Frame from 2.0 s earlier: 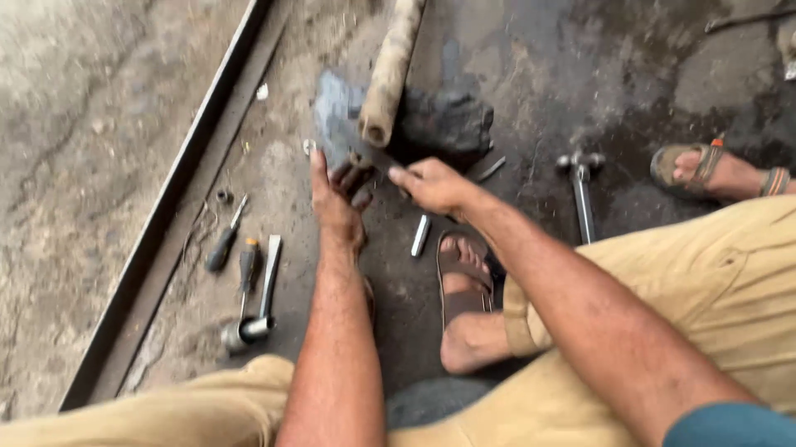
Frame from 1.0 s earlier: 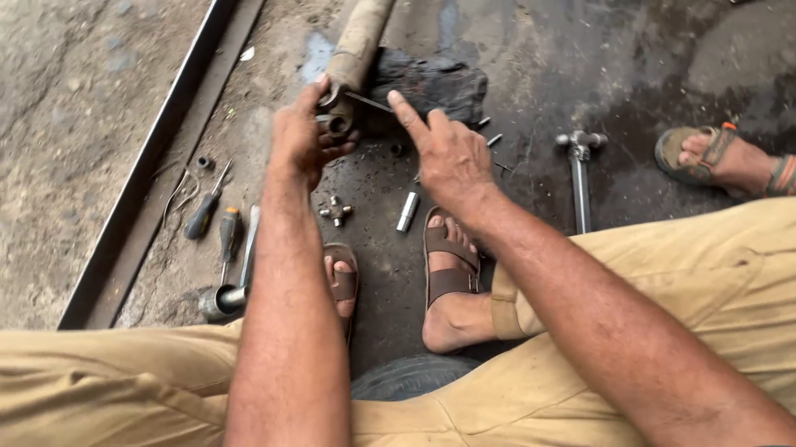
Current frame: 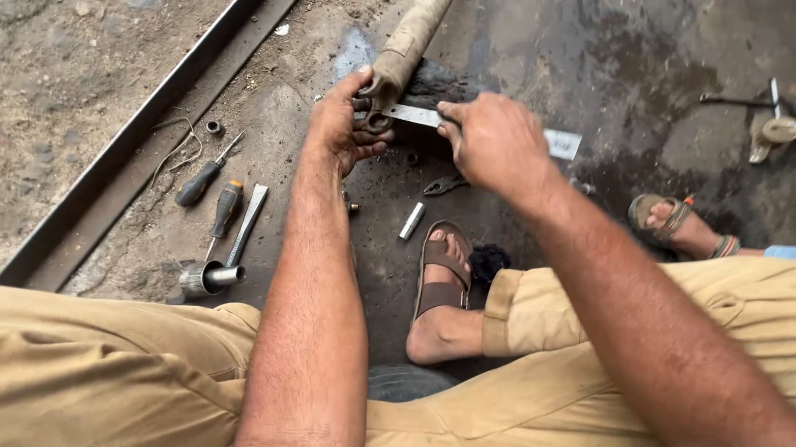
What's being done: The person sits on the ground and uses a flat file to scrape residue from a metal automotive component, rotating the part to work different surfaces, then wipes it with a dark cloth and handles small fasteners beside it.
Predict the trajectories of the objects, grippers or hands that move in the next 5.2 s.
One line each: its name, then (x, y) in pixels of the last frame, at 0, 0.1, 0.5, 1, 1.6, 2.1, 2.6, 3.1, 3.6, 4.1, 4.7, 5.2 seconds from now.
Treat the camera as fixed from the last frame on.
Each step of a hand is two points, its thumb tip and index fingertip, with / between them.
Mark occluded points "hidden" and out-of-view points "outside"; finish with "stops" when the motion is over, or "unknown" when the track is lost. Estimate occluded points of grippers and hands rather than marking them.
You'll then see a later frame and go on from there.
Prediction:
metal drive shaft: (417, 27) (418, 27) (422, 32) (427, 25) (419, 35) (425, 26) (416, 22) (417, 9) outside outside outside outside
flat metal file: (466, 127) (463, 111) (465, 109) (472, 111) (476, 117) (502, 109) (467, 103) (429, 113) (428, 132) (551, 63) (480, 53) (477, 73)
left hand: (362, 68)/(373, 99) (365, 71)/(371, 99) (369, 72)/(383, 103) (372, 74)/(386, 105) (378, 67)/(389, 96) (369, 71)/(379, 97) (355, 72)/(389, 110) (364, 68)/(384, 99) (414, 87)/(390, 118) (429, 110)/(373, 94) (381, 102)/(368, 48) (377, 90)/(384, 53)
right hand: (443, 131)/(446, 110) (440, 121)/(445, 98) (439, 121)/(443, 98) (438, 122)/(442, 106) (450, 124)/(453, 111) (496, 123)/(497, 107) (422, 98)/(429, 85) (432, 106)/(439, 102) (437, 127)/(444, 129) (543, 76)/(560, 87) (471, 56)/(470, 58) (462, 78)/(469, 78)

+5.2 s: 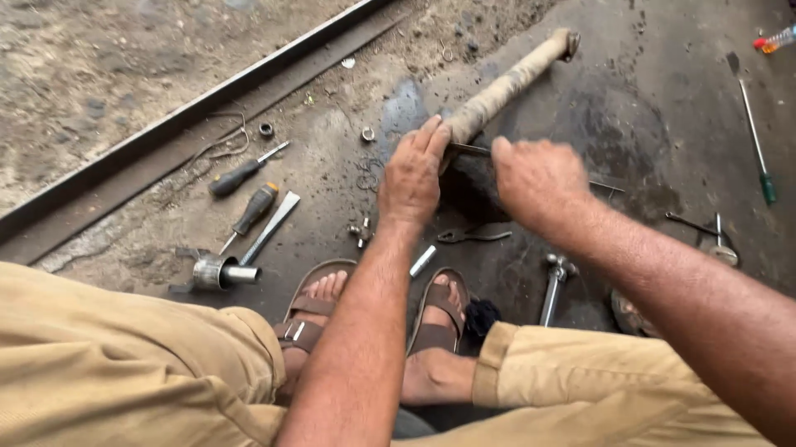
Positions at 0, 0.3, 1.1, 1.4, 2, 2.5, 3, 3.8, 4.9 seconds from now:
metal drive shaft: (507, 87) (523, 70) (512, 76) (521, 79) (525, 94) (528, 94) (533, 95) (535, 100) (509, 89)
flat metal file: (522, 166) (515, 169) (508, 181) (517, 195) (500, 208) (502, 208) (479, 207) (436, 199) (501, 193)
left hand: (433, 153)/(449, 126) (432, 153)/(448, 113) (423, 113)/(429, 138) (448, 126)/(442, 131) (449, 134)/(441, 140) (451, 137)/(441, 134) (453, 141)/(439, 130) (449, 135)/(415, 133) (409, 136)/(412, 142)
right hand: (510, 166)/(513, 168) (517, 186)/(530, 202) (501, 186)/(497, 165) (487, 192)/(487, 172) (474, 194)/(477, 176) (480, 203)/(480, 189) (474, 205)/(472, 193) (443, 198)/(440, 190) (469, 188)/(473, 175)

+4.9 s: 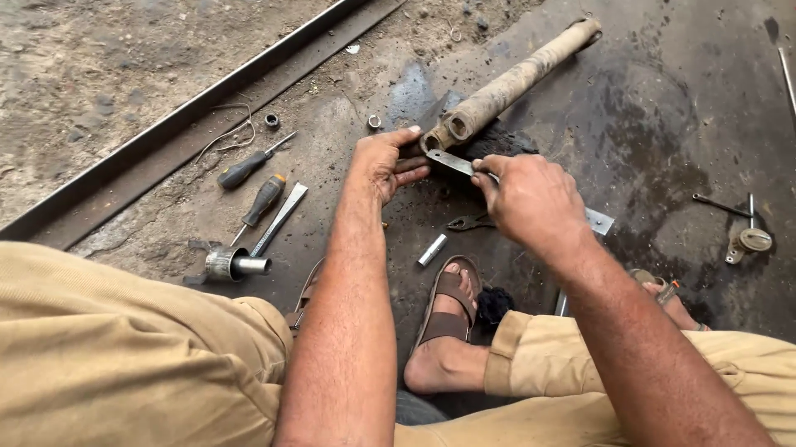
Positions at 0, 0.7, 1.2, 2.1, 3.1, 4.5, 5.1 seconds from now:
metal drive shaft: (517, 79) (524, 86) (535, 86) (516, 110) (539, 60) (539, 68) (533, 70)
flat metal file: (510, 186) (464, 179) (570, 193) (555, 213) hidden (558, 237) (558, 237)
dark cloth rag: (494, 305) (494, 305) (494, 305) (494, 305) (416, 111) (422, 126) (404, 111)
left hand: (416, 130)/(419, 137) (401, 112)/(418, 139) (428, 151)/(426, 140) (456, 146)/(447, 140) (402, 139)/(414, 149) (427, 152)/(395, 125) (396, 121)/(387, 67)
right hand: (477, 182)/(481, 168) (458, 183)/(464, 164) (531, 190)/(537, 170) (559, 219)/(570, 213) (418, 119)/(424, 114) (450, 79)/(469, 71) (439, 72)/(465, 62)

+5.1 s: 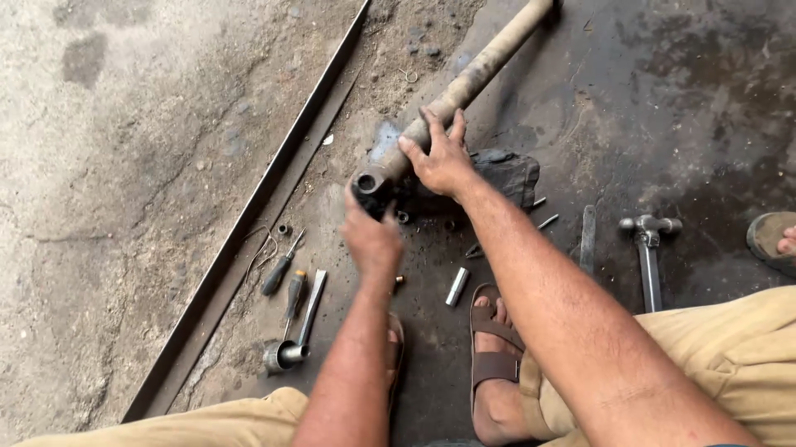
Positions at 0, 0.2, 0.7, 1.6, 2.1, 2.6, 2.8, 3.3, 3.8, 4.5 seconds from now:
metal drive shaft: (470, 81) (458, 82) (458, 86) (425, 57) (478, 62) (491, 93) (502, 78) (488, 98) (482, 69) (507, 69)
dark cloth rag: (372, 201) (360, 195) (365, 202) (334, 133) (405, 152) (424, 235) (399, 224) (431, 194) (429, 177) (352, 270)
dark support block: (488, 180) (488, 180) (488, 180) (474, 153) stops
left hand: (383, 202)/(350, 170) (361, 202)/(351, 180) (368, 191)/(365, 183) (352, 130)/(356, 131) (423, 152)/(421, 144) (425, 219)/(417, 236) (391, 200)/(408, 215) (444, 185)/(424, 188) (440, 168)/(424, 174) (358, 274)/(350, 259)
right hand: (401, 135)/(427, 101) (399, 140)/(423, 105) (410, 139)/(425, 114) (501, 161)/(518, 142) (483, 63)/(500, 43) (483, 157)/(490, 136) (518, 131)/(522, 118) (518, 7)/outside (495, 67)/(504, 57) (435, 239)/(433, 216)

